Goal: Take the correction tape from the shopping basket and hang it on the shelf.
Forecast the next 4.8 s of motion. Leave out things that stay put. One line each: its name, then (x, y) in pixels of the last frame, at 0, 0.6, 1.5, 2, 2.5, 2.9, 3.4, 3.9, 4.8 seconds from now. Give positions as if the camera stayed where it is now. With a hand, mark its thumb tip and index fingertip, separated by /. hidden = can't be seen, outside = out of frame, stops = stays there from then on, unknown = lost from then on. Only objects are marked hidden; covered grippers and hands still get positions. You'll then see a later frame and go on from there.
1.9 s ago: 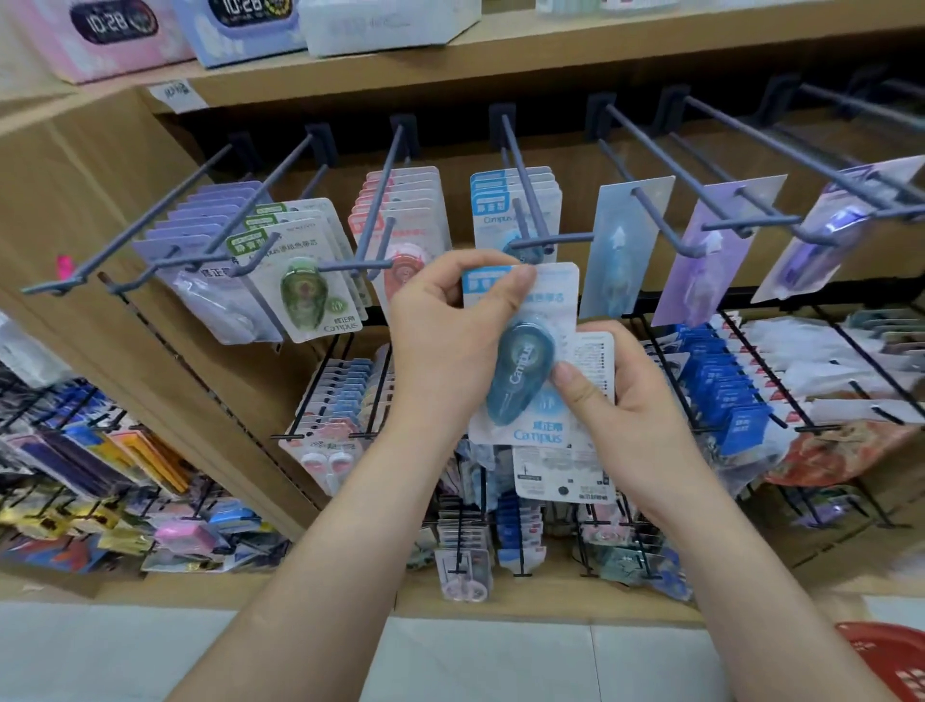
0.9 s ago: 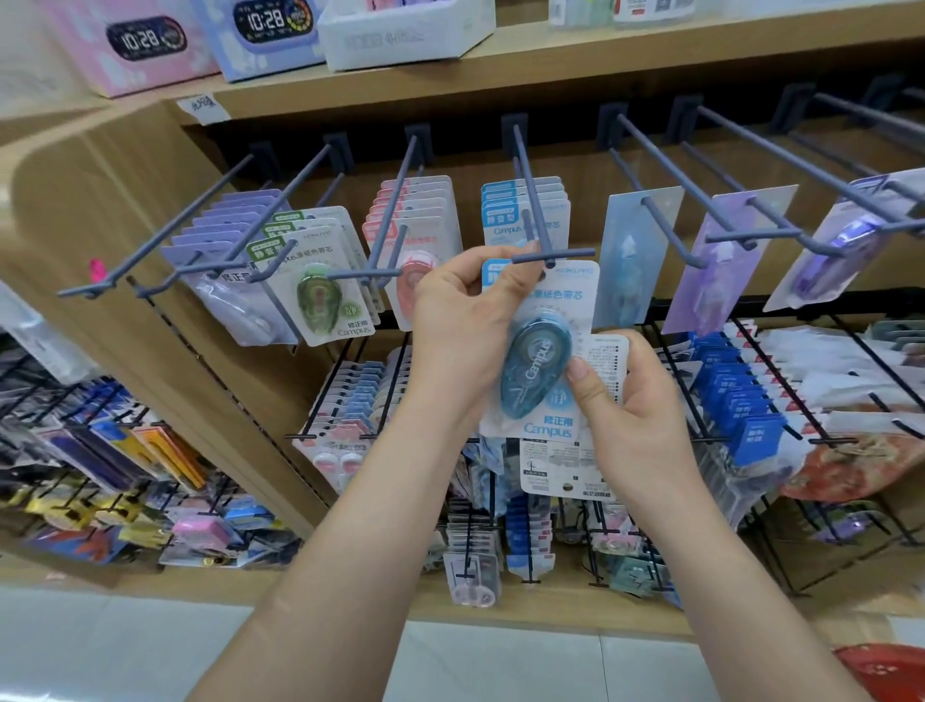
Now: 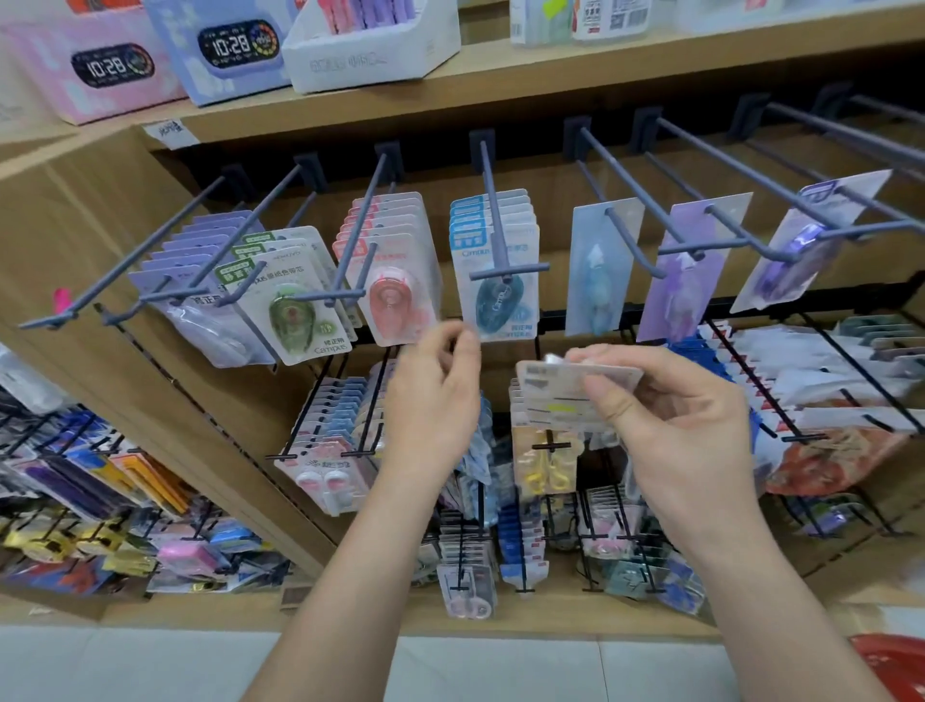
purple Campus correction tape pack: (575, 395) (513, 415) (868, 361) outside (913, 313) (854, 259) (828, 251) hidden hidden
left hand: (468, 330)/(477, 331) (471, 379)/(468, 335) (862, 303)/(879, 304) outside (885, 262)/(910, 251) (782, 308)/(809, 270) (754, 484)/(785, 484) outside outside/(865, 697)
right hand: (582, 380)/(580, 364) (514, 442)/(507, 388) (862, 385)/(836, 374) outside/(911, 334) (919, 331)/(870, 333) (861, 262)/(853, 315) outside outside outside

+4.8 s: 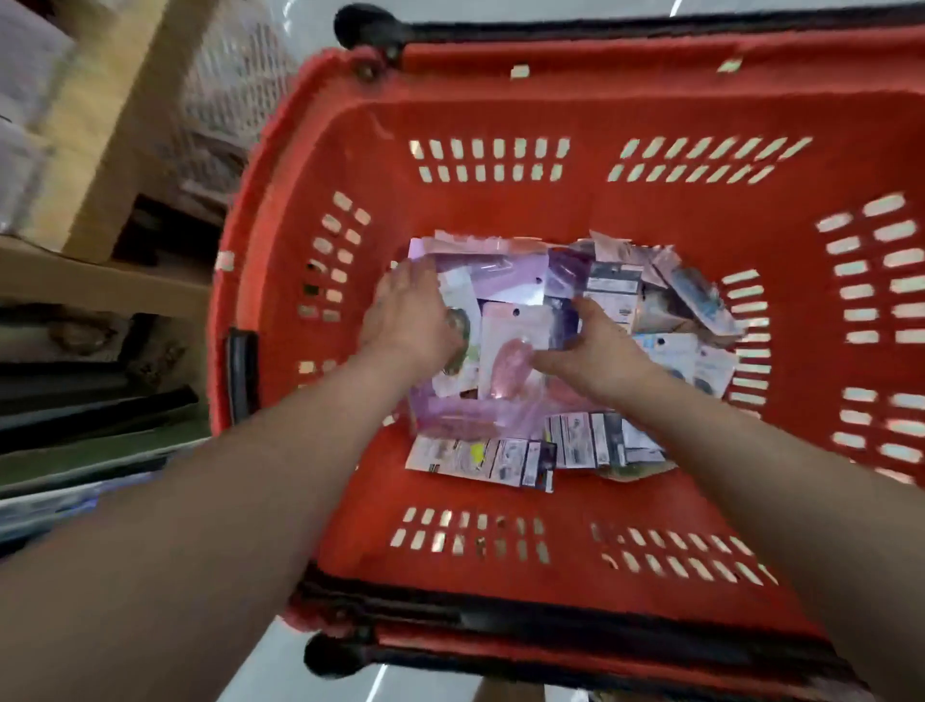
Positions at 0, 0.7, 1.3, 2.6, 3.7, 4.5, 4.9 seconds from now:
green Campus correction tape pack: (455, 333) (542, 351) (549, 382) (591, 360) hidden hidden hidden
pink Campus correction tape pack: (513, 359) (601, 389) hidden (613, 418) hidden hidden hidden
blue Campus correction tape pack: (665, 362) (665, 362) (665, 362) (619, 324) hidden hidden hidden
long purple correction tape pack: (477, 417) (477, 417) (477, 417) (526, 362) hidden hidden hidden
left hand: (460, 331)/(425, 265) (524, 311)/(516, 306) (455, 351)/(416, 280) (512, 423)/(488, 375) unknown
right hand: (524, 356)/(553, 314) (530, 295)/(530, 281) (553, 359)/(530, 348) (604, 344)/(612, 321) unknown

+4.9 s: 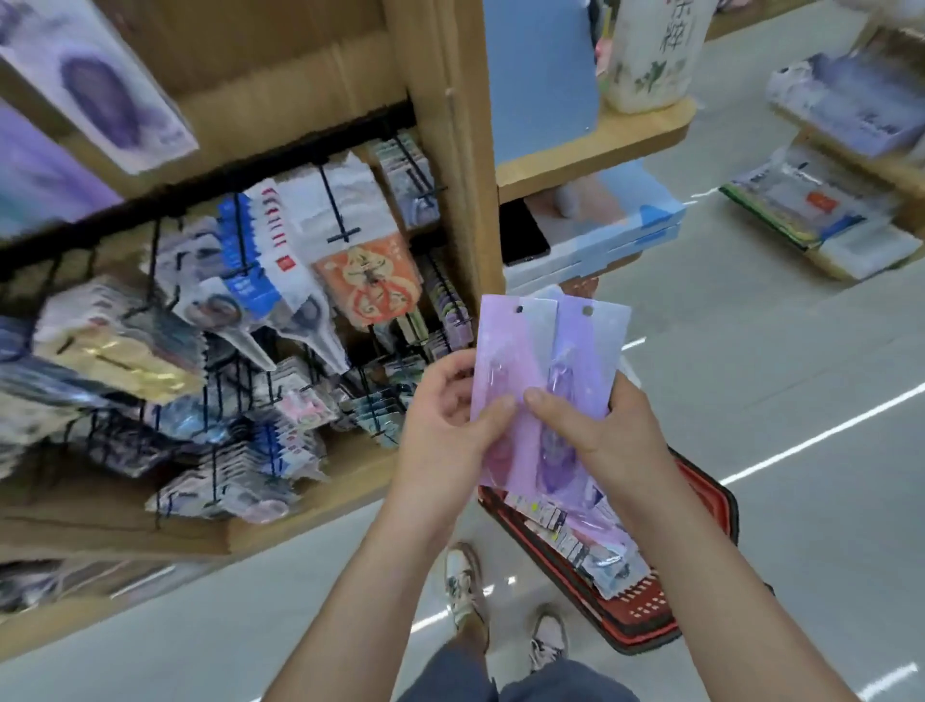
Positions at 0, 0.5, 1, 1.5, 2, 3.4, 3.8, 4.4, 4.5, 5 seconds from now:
green Campus correction tape pack: hidden hidden hidden hidden hidden hidden (237, 212) (178, 199) (167, 196) (105, 182)
pink Campus correction tape pack: hidden hidden hidden hidden hidden hidden hidden hidden (184, 307) (97, 325)
blue Campus correction tape pack: hidden hidden hidden hidden hidden hidden (206, 123) (86, 153) (134, 201) (26, 214)
long purple correction tape pack: (575, 402) (255, 421) outside outside outside (249, 171) (282, 172) (190, 195) (148, 188) (14, 214)
long pink correction tape pack: (510, 391) (219, 420) outside outside outside (173, 143) (181, 94) (176, 66) stops
left hand: (518, 399)/(496, 361) (213, 425)/(171, 356) outside outside outside (122, 90)/(49, 18) (176, 104)/(127, 47) (201, 253)/(184, 187) (175, 238)/(165, 207) (32, 246)/(55, 220)
right hand: (529, 397)/(543, 373) (234, 444)/(270, 409) outside/(25, 410) outside/(19, 353) outside/(14, 272) (215, 181)/(250, 172) (243, 180)/(283, 168) (168, 181)/(197, 198) (165, 186)/(177, 199) (48, 241)/(65, 212)

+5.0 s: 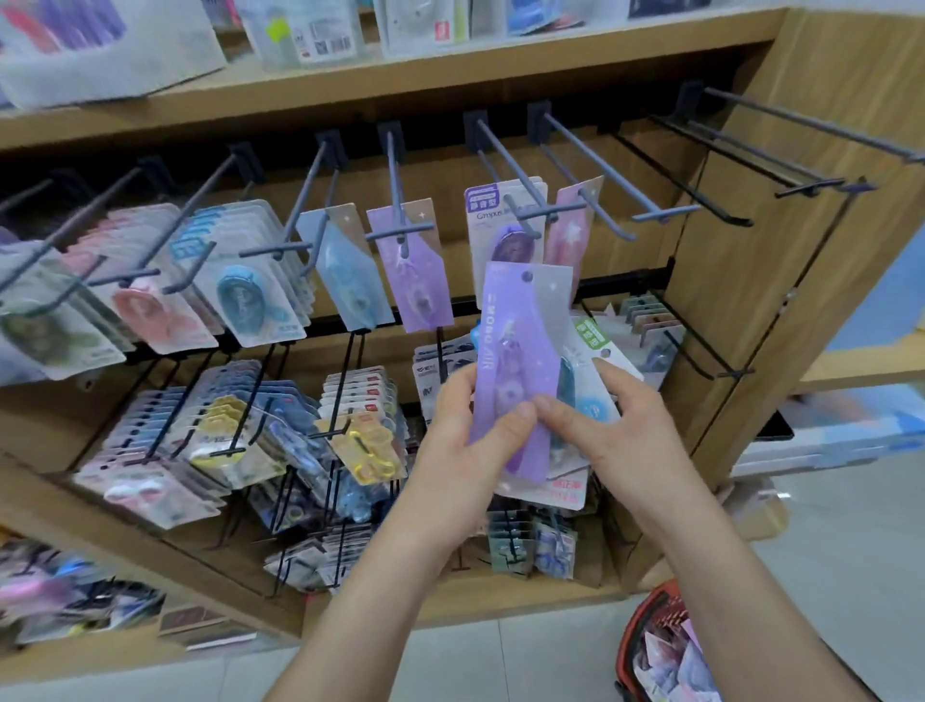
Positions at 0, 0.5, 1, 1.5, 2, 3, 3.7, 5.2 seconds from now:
green Campus correction tape pack: (601, 362) (516, 338) (509, 335) (489, 383) (471, 407) (386, 422) (295, 418) (295, 438)
pink Campus correction tape pack: (549, 481) (480, 469) (462, 450) (497, 444) (494, 457) (413, 469) (322, 460) (348, 451)
blue Campus correction tape pack: (575, 391) (487, 362) (481, 349) (514, 356) (490, 366) (322, 367) (211, 350) (240, 293)
long purple correction tape pack: (519, 371) (431, 366) (430, 348) (415, 298) (411, 265) stops
left hand: (539, 406)/(521, 371) (401, 282)/(404, 274) (377, 263)/(384, 249) (420, 322)/(378, 241) (415, 304)/(422, 297) (282, 302)/(295, 309) (155, 284)/(169, 298) (289, 424)/(272, 400)
right hand: (539, 399)/(534, 368) (452, 384)/(454, 363) (449, 355)/(449, 346) (516, 347)/(504, 348) (502, 369)/(492, 363) (378, 402)/(380, 417) (281, 385)/(285, 410) (331, 431)/(327, 361)

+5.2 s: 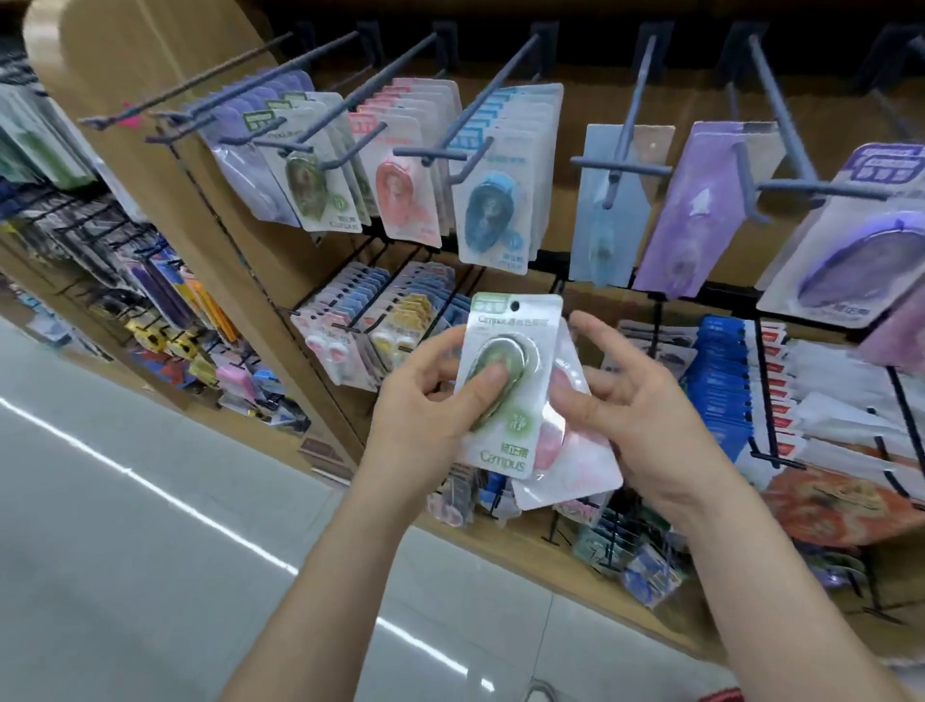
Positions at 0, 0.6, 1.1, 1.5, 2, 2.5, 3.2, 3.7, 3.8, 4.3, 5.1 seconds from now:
green Campus correction tape pack: (504, 384) (362, 387) (264, 328) (284, 357) (308, 339) (323, 331) (358, 290) (233, 227) (226, 211) (247, 209) (295, 192)
pink Campus correction tape pack: (561, 427) (423, 444) (294, 415) (261, 349) (352, 253) (363, 247) (394, 191) stops
left hand: (507, 368)/(493, 333) (388, 392)/(400, 395) (228, 356)/(246, 355) (217, 270)/(224, 281) (301, 159)/(304, 171) (313, 214)/(296, 166) (326, 201)/(346, 184) (220, 164)/(210, 168) (206, 143)/(193, 143) (239, 146)/(229, 142) (280, 206)/(273, 183)
right hand: (549, 397)/(559, 312) (429, 431)/(426, 401) (275, 374)/(269, 340) (301, 334)/(284, 277) (303, 268)/(340, 325) (343, 271)/(325, 293) (349, 299)/(382, 258) (260, 266)/(273, 291) (282, 271)/(271, 296) (296, 262)/(275, 287) (329, 244)/(311, 253)

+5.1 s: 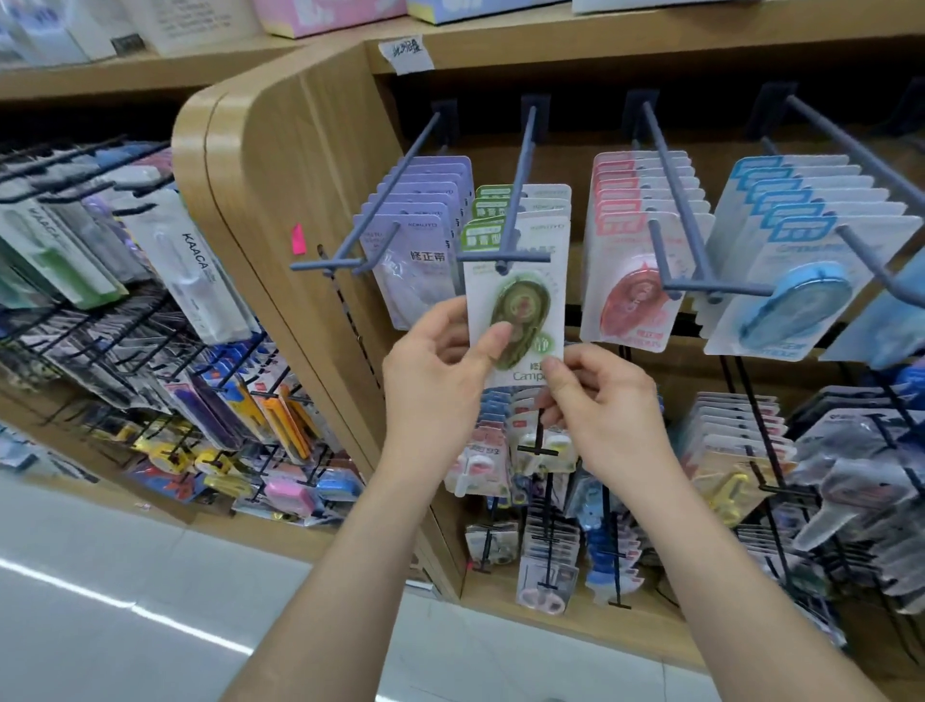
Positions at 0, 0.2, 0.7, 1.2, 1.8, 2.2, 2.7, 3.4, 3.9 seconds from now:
green Campus correction tape pack: (517, 304) (511, 272) (503, 276) hidden hidden hidden hidden hidden hidden
left hand: (502, 324)/(492, 298) (506, 289)/(501, 269) (530, 455)/(537, 478) outside outside outside outside outside outside
right hand: (548, 359)/(538, 376) (586, 371)/(569, 365) (745, 644)/(721, 627) outside outside outside outside outside outside

